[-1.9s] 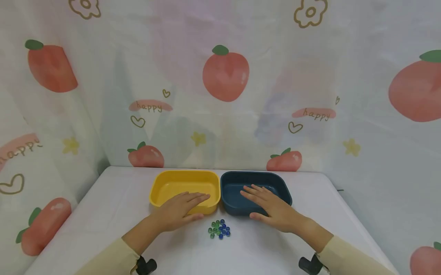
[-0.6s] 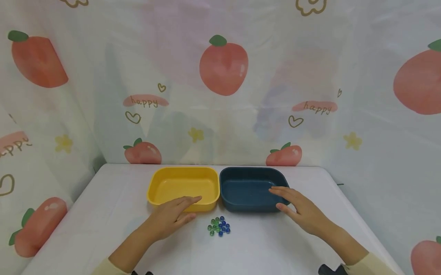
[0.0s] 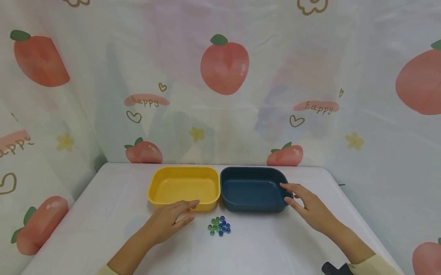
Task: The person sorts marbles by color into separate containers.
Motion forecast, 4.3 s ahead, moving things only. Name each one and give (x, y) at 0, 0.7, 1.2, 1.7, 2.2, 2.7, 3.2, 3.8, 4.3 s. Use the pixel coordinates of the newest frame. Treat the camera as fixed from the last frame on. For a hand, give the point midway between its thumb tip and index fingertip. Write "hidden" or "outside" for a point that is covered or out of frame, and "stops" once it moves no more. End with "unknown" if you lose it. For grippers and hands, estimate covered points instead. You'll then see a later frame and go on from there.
left hand: (206, 209) (208, 212) (209, 212) (210, 213) (212, 213) (214, 213) (215, 213) (215, 214) (217, 216)
right hand: (290, 191) (297, 189) (300, 187) (300, 188) (299, 187) (298, 188) stops

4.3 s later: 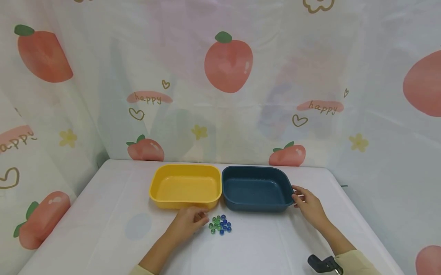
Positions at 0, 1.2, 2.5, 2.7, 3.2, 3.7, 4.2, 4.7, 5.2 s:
green glass marble: (211, 225) (211, 225) (212, 225) (212, 225) (211, 224) (210, 223) (211, 222) (212, 219) (214, 215)

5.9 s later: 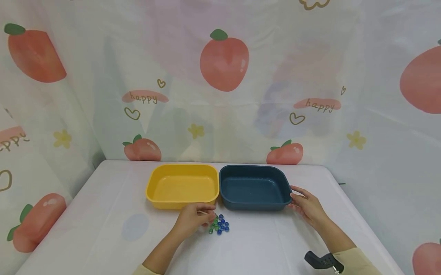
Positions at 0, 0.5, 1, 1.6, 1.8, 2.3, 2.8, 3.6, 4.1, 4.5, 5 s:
green glass marble: (214, 212) (216, 208) (218, 203) (219, 200) (219, 198) (223, 195) (226, 193) (232, 187) (235, 188) stops
left hand: (224, 211) (225, 207) (226, 203) (228, 199) (228, 197) (230, 194) (234, 192) (237, 191) stops

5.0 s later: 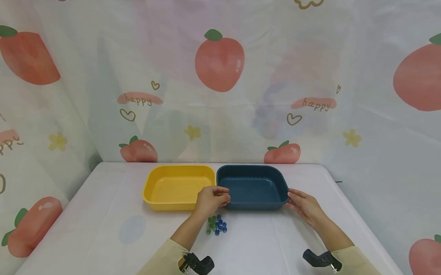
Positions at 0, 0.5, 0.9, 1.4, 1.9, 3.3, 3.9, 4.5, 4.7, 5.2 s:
green glass marble: (228, 194) (275, 198) stops
left hand: (237, 193) (237, 197) (232, 202) (221, 212) (217, 224) (218, 233) stops

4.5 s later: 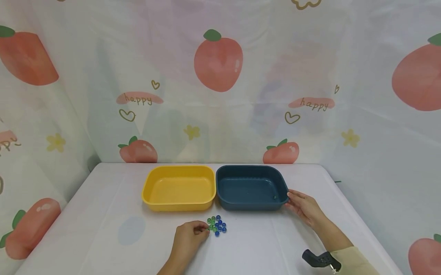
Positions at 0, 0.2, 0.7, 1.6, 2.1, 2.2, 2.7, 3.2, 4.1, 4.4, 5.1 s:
green glass marble: (207, 230) (207, 229) (207, 228) (210, 222) (212, 218) (213, 216) (216, 211) (219, 202) (221, 194) (223, 193) (225, 192)
left hand: (217, 230) (217, 230) (217, 229) (219, 223) (221, 216) (222, 215) (225, 209) (226, 200) (230, 192) stops

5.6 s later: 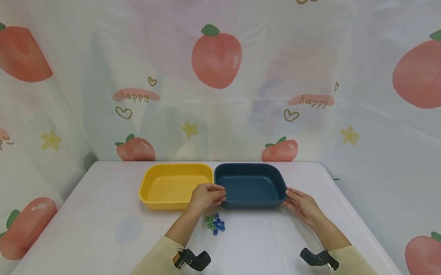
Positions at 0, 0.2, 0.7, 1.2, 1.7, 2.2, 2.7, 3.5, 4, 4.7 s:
green glass marble: (225, 191) (224, 191) (256, 191) hidden hidden hidden hidden hidden hidden hidden
left hand: (232, 190) (232, 190) (231, 193) (224, 197) (219, 202) (215, 210) (212, 213) (215, 216) stops

